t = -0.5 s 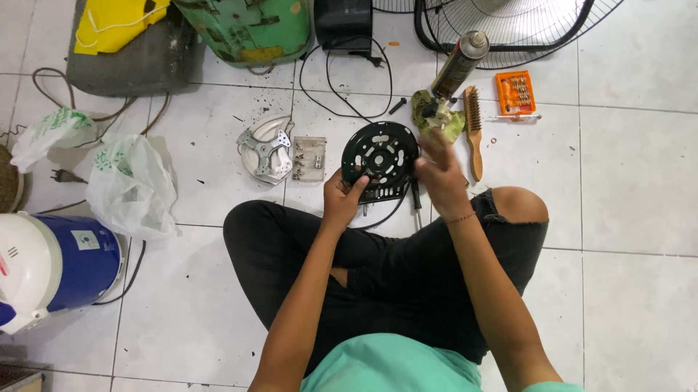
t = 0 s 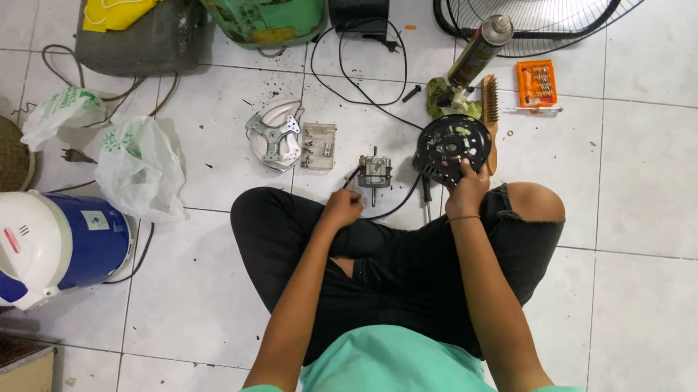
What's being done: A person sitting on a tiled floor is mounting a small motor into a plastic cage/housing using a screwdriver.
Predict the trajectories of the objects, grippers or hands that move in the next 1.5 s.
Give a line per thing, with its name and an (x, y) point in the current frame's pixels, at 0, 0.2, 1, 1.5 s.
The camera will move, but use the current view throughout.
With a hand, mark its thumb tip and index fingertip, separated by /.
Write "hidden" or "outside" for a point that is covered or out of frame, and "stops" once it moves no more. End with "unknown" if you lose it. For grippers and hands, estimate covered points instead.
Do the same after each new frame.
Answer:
black round plastic motor housing: (453, 148) (443, 148) (437, 152) (439, 155)
left hand: (359, 204)/(360, 198) (368, 205)/(355, 193) (397, 181)/(363, 173) (371, 192)/(360, 159)
right hand: (467, 159)/(474, 152) (457, 157)/(461, 151) (450, 162)/(451, 159) (453, 163)/(454, 161)

